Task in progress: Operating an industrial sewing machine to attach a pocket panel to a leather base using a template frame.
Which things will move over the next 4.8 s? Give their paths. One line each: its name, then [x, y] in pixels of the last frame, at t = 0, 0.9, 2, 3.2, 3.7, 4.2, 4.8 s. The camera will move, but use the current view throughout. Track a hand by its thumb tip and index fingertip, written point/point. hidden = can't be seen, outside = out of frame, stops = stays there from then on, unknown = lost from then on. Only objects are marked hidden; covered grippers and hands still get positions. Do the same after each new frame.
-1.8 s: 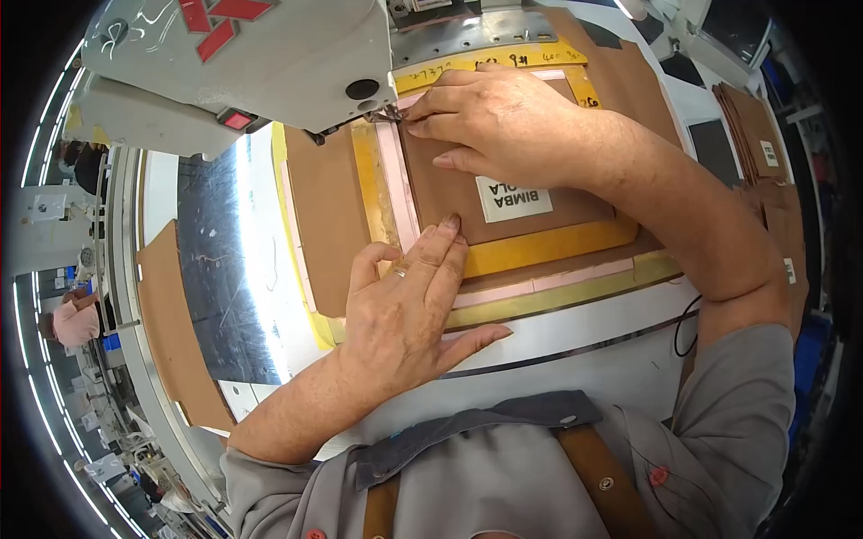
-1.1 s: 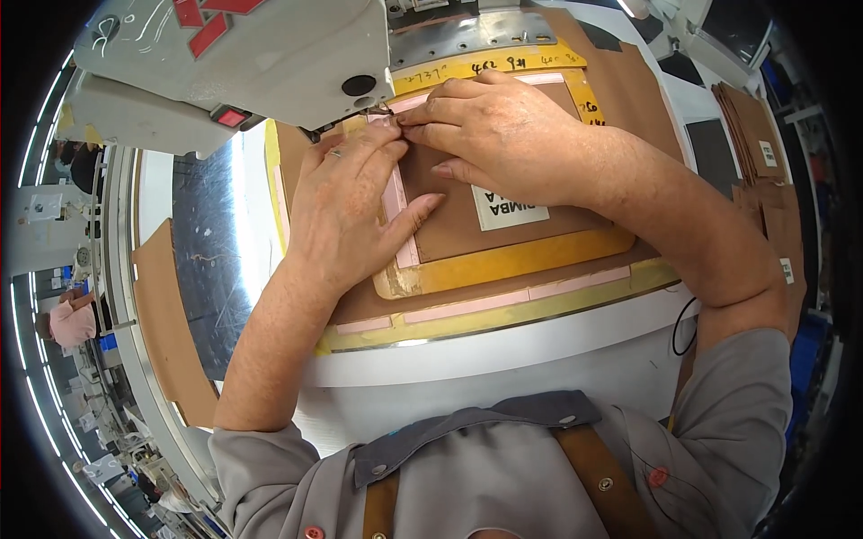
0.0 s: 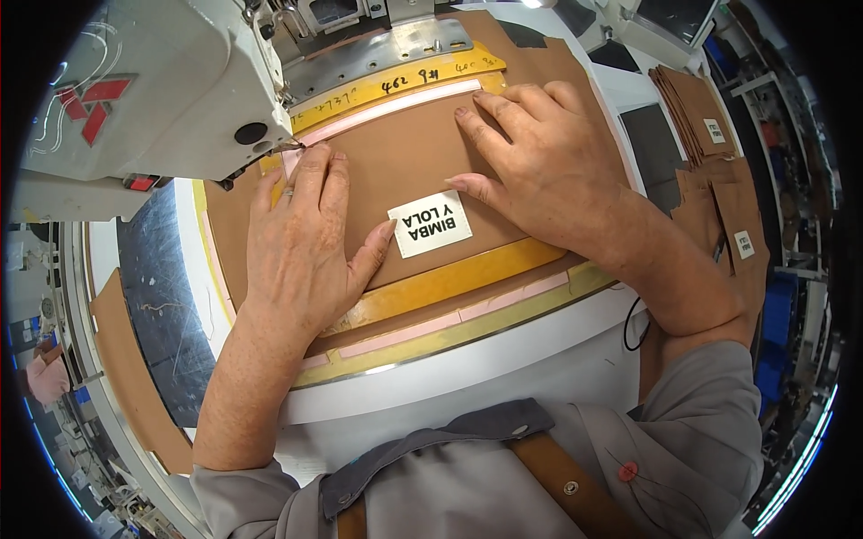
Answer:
brown panel with labeled pocket: [407, 186] [413, 189] [397, 192] [389, 193] [406, 189] stops
left hand: [371, 223]/[335, 158] [380, 221]/[354, 150] [384, 219]/[352, 152] [375, 212]/[328, 145] [411, 205]/[370, 128] [409, 207]/[375, 124] [418, 208]/[358, 131]
right hand: [456, 187]/[468, 118] [449, 191]/[467, 112] [416, 183]/[414, 113] [426, 186]/[427, 127] [445, 172]/[462, 125] [472, 173]/[482, 129] [468, 184]/[465, 130]

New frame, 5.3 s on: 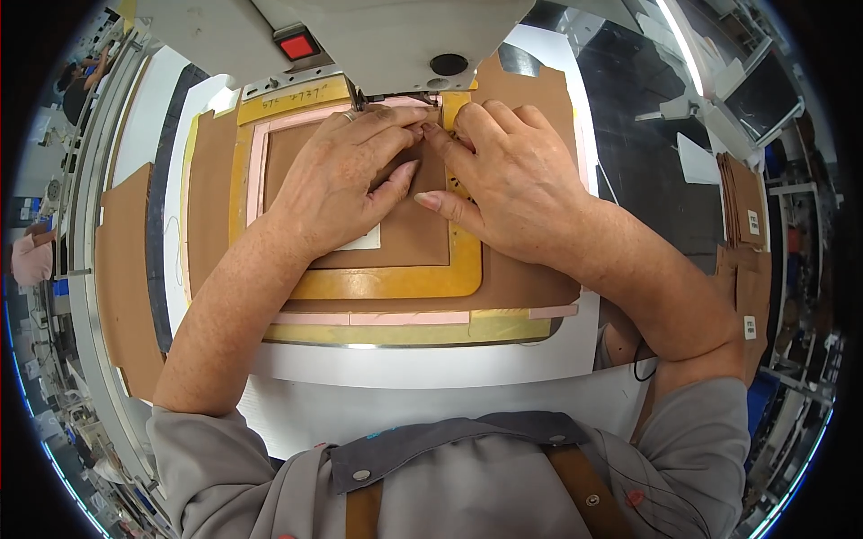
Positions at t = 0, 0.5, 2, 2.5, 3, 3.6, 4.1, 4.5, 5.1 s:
brown panel with labeled pocket: [378, 226] [347, 225] [268, 210] [267, 206] [267, 203] [264, 202] [266, 186] [196, 158] [191, 138]
yellow template frame: [351, 186] [309, 188] [239, 201] [238, 198] [240, 199] [236, 196] [239, 182] [236, 163] [234, 142]
left hand: [398, 164]/[408, 139] [357, 167]/[381, 131] [298, 233]/[296, 139] [289, 221]/[292, 142] [288, 221]/[294, 151] [288, 221]/[288, 147] [294, 203]/[296, 135] [286, 195]/[298, 157] [276, 201]/[292, 152]
right hand: [426, 197]/[446, 143] [387, 211]/[403, 160] [339, 297]/[311, 263] [341, 305]/[315, 267] [341, 305]/[316, 266] [339, 303]/[312, 265] [345, 288]/[313, 248] [338, 266]/[308, 223] [321, 227]/[309, 187]

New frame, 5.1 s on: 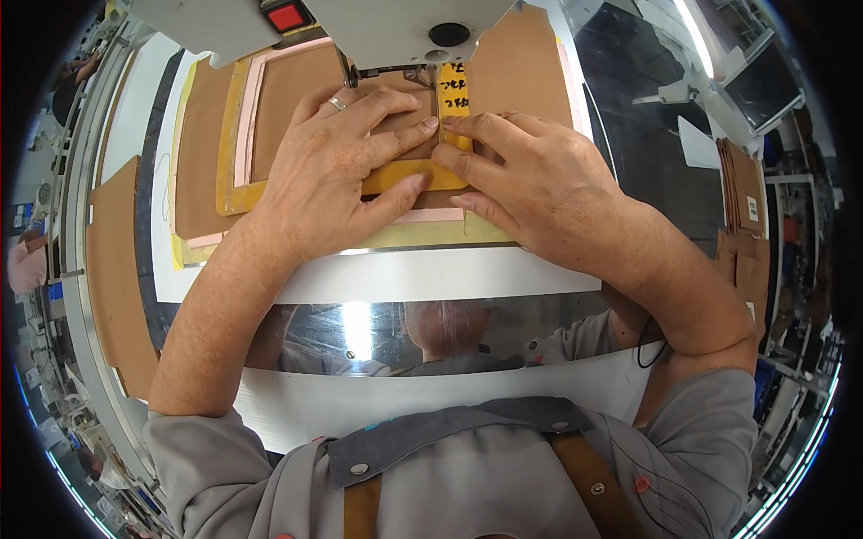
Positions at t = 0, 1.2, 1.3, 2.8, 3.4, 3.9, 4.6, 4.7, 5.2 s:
brown panel with labeled pocket: [290, 88] [286, 71] [288, 67] [455, 44] [480, 33] [478, 87] [449, 245] [449, 244] [458, 265]
yellow template frame: [340, 101] [339, 53] [342, 53] [437, 29] stops
left hand: [401, 173]/[425, 121] [395, 128]/[396, 89] [395, 126]/[395, 88] [271, 171]/[268, 146] [332, 129]/[341, 93] [319, 152]/[315, 148] [352, 396]/[310, 341] [353, 397]/[312, 343] [358, 399]/[311, 363]
right hand: [464, 203]/[453, 161] [466, 121]/[459, 83] [468, 120]/[457, 80] [573, 129]/[576, 119] [616, 137]/[617, 114] [634, 153]/[647, 151] [614, 287]/[651, 263] [611, 289]/[646, 266] [638, 294]/[650, 298]

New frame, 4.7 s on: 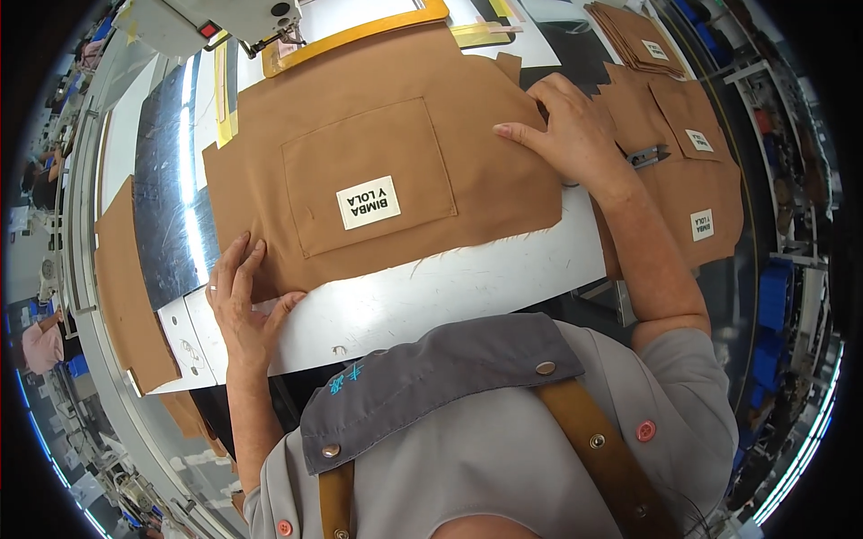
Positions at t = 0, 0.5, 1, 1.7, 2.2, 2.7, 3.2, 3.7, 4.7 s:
brown panel with labeled pocket: [372, 164] [402, 198] [432, 192] [736, 204] [705, 206] [694, 190] [697, 143] stops
left hand: [306, 296]/[261, 244] [309, 294]/[266, 267] [358, 312]/[326, 261] [453, 219]/[460, 210] [626, 298]/[651, 292] [592, 304]/[634, 263] [459, 262]/[479, 214] [310, 264]/[305, 235] [148, 301]/[144, 307]
right hand: [498, 130]/[533, 107] [510, 112]/[537, 121] [518, 109]/[525, 76] [700, 85]/[700, 61] [760, 175]/[757, 160] [677, 104]/[680, 92] [666, 64]/[670, 64] outside [419, 129]/[410, 119]

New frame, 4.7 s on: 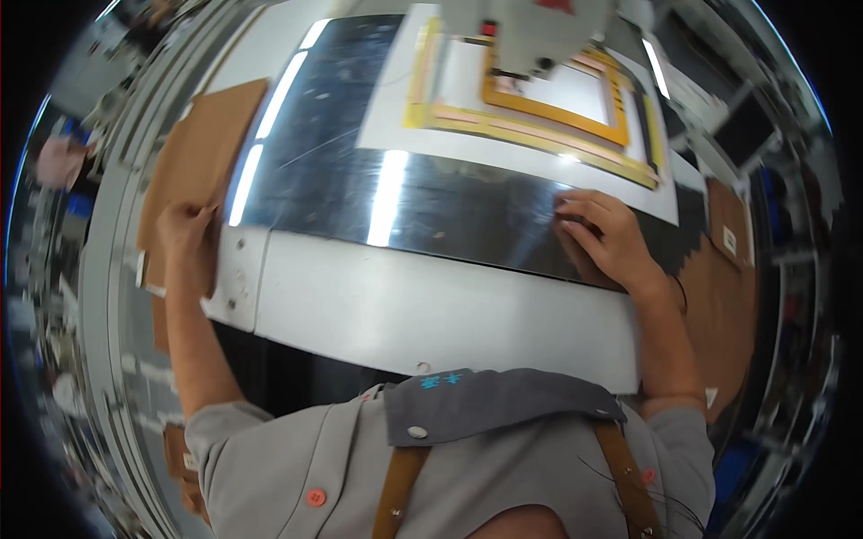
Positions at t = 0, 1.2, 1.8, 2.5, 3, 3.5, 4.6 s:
white backing strip: hidden [664, 161] [669, 168] [668, 169] [681, 162] [545, 189] [553, 130]
left hand: [208, 208]/[199, 211] [405, 144]/[397, 107] [406, 142]/[400, 104] [420, 149]/[407, 109] [448, 155]/[442, 118] [523, 175]/[519, 155] [526, 203]/[534, 142]
right hand: [571, 225]/[568, 213] [671, 158]/[673, 158] [677, 164]/[679, 169] [676, 164]/[680, 166] [688, 159]/[687, 164] [551, 191]/[556, 176] [582, 154]/[589, 152]

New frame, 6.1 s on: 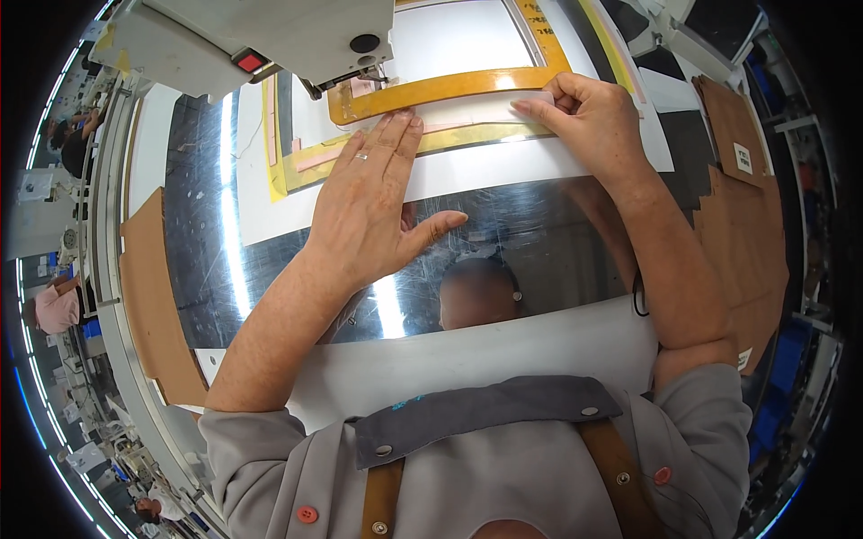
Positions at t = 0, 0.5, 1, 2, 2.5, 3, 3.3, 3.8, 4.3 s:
white backing strip: [465, 113] [471, 104] [469, 101] [465, 101] [441, 79] hidden hidden hidden hidden
left hand: [460, 219]/[419, 124] [464, 198]/[411, 110] [475, 193]/[404, 112] [472, 189]/[400, 111] [464, 179]/[399, 104] [441, 161]/[379, 109] [276, 197]/[248, 180] [186, 271]/[180, 271] [176, 270]/[170, 269]
right hand: [515, 110]/[540, 106] [535, 103]/[552, 105] [540, 116]/[556, 106] [495, 168]/[523, 92] [489, 165]/[505, 84] [509, 136]/[531, 73] [512, 125]/[524, 64] [555, 161]/[541, 107] [596, 235]/[591, 188]

